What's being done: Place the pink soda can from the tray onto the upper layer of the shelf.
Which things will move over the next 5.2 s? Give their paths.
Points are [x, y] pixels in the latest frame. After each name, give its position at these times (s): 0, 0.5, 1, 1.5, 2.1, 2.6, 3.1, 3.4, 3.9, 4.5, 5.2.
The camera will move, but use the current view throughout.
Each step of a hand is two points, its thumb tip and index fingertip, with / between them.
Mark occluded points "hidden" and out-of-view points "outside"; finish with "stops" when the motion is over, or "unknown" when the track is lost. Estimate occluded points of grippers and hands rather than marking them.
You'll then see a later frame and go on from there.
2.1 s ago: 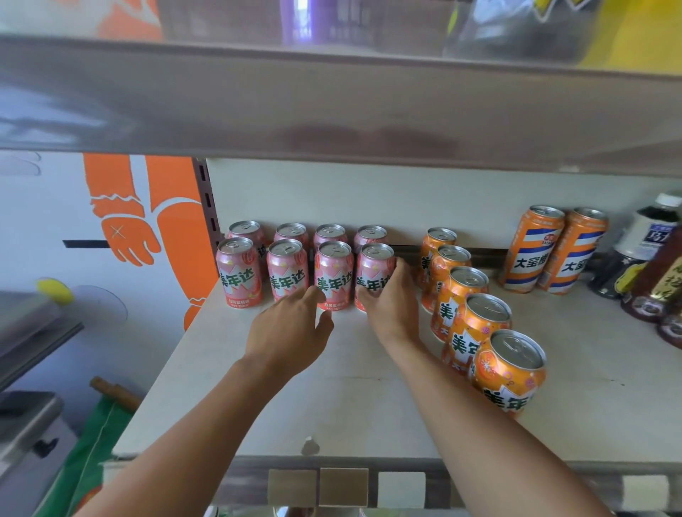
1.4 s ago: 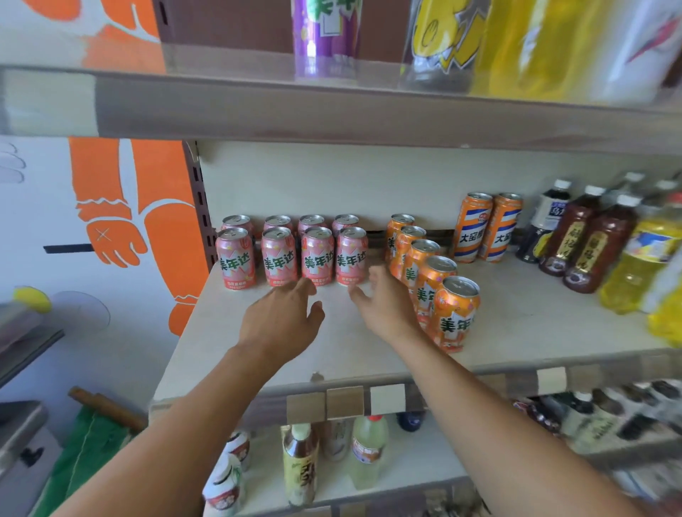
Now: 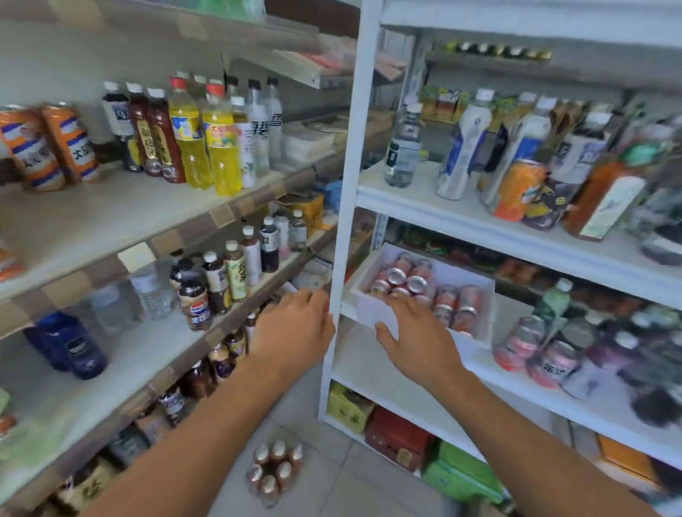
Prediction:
pink soda can: [420, 277] [420, 277] [420, 277] [420, 277] [420, 277] [423, 275] [401, 272] [364, 254] [255, 248] outside outside
left hand: [331, 309]/[324, 297] [388, 282]/[383, 273] [390, 243]/[386, 238] [394, 243]/[390, 240] [396, 254]/[391, 252] [395, 250]/[392, 246] [367, 257]/[364, 252] [328, 247]/[325, 241] [179, 258]/[168, 251] outside outside
right hand: [378, 319]/[385, 294] [430, 306]/[436, 293] [426, 273]/[431, 266] [425, 265]/[434, 260] [415, 261]/[433, 265] [412, 267]/[422, 276] [390, 272]/[407, 258] [353, 258]/[374, 234] [234, 264]/[257, 223] outside outside

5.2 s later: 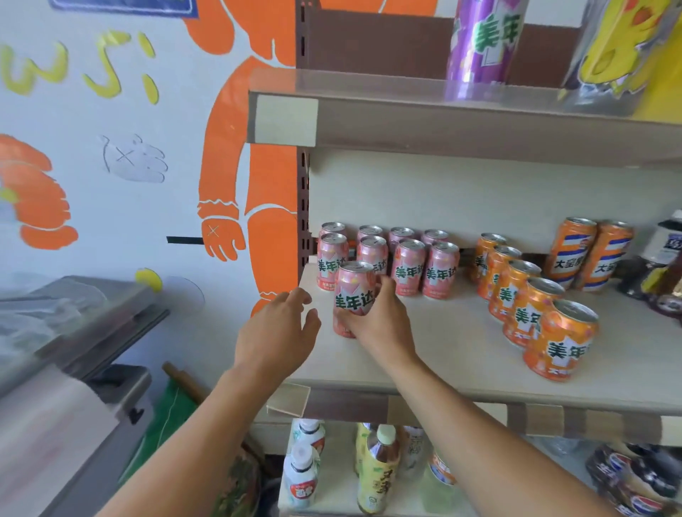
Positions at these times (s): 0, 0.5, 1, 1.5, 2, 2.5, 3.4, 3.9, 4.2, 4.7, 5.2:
pink soda can: [355, 298] [335, 280] stops
left hand: [312, 304]/[308, 293] [302, 287]/[298, 280] [307, 291]/[303, 284] [319, 305]/[315, 294] [513, 373]/[504, 348] outside outside outside outside outside outside
right hand: [333, 308]/[369, 279] [316, 292]/[346, 270] [315, 291]/[343, 271] [343, 308]/[363, 284] [573, 397]/[573, 369] outside unknown

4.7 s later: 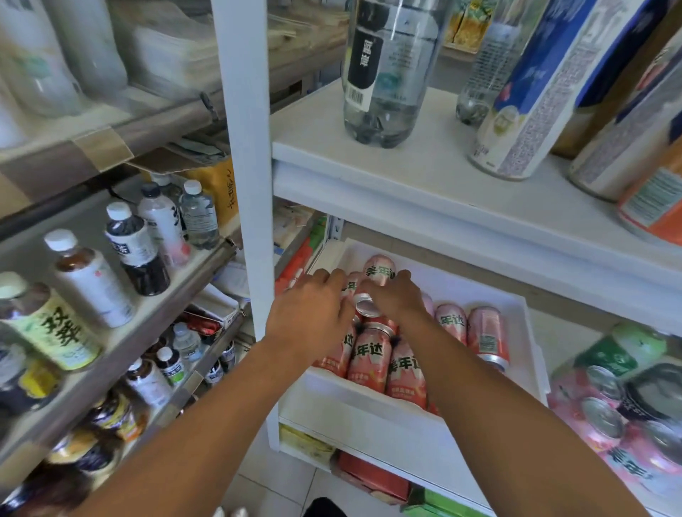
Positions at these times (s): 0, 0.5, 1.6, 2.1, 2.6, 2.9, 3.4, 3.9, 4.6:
pink soda can: [374, 286] [386, 303] hidden hidden hidden hidden hidden hidden hidden
left hand: [347, 291]/[344, 272] [333, 314]/[327, 296] unknown
right hand: [360, 282]/[392, 280] [364, 321]/[388, 310] unknown

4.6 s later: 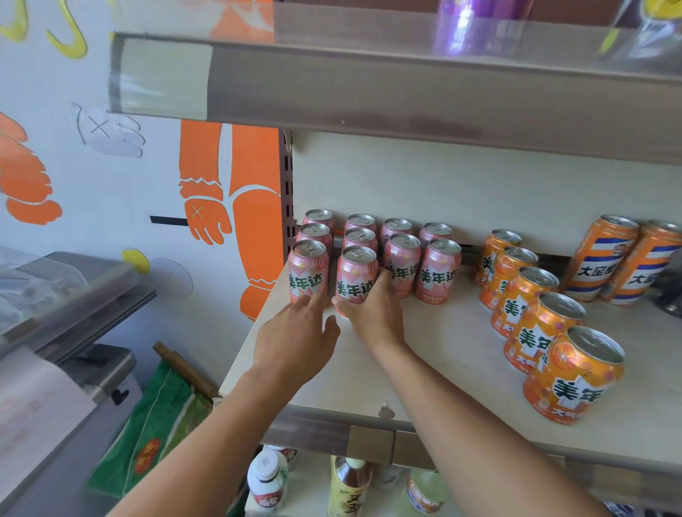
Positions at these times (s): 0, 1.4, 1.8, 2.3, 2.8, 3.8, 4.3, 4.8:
left hand: [333, 309]/[329, 290] [518, 495]/[514, 453] outside unknown
right hand: [335, 299]/[366, 282] outside/[584, 474] unknown

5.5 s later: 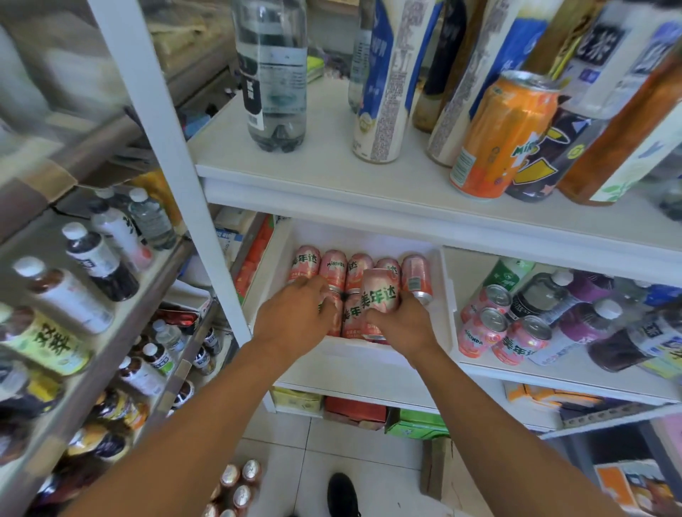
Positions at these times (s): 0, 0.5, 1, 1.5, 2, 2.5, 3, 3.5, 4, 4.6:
pink soda can: [379, 302] [334, 320] outside hidden hidden hidden hidden hidden hidden hidden
left hand: [330, 295]/[327, 284] [253, 327]/[243, 315] outside unknown
right hand: [366, 312]/[380, 297] [320, 342]/[327, 303] outside unknown

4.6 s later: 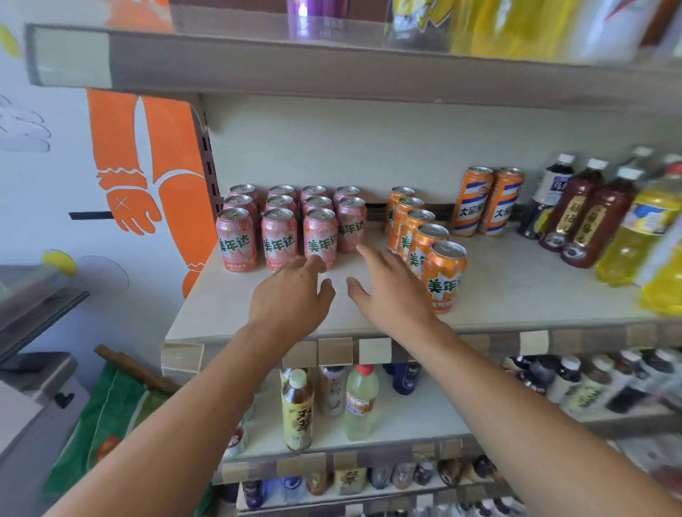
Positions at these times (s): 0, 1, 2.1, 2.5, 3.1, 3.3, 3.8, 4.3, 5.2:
pink soda can: outside outside outside outside outside outside outside [507, 350] [367, 267]
left hand: [328, 274]/[323, 261] outside outside outside outside outside outside/[679, 418] [441, 344]/[432, 326] [330, 275]/[325, 267]
right hand: [350, 276]/[359, 243] outside outside outside outside outside outside [482, 376]/[501, 330] [358, 282]/[377, 255]

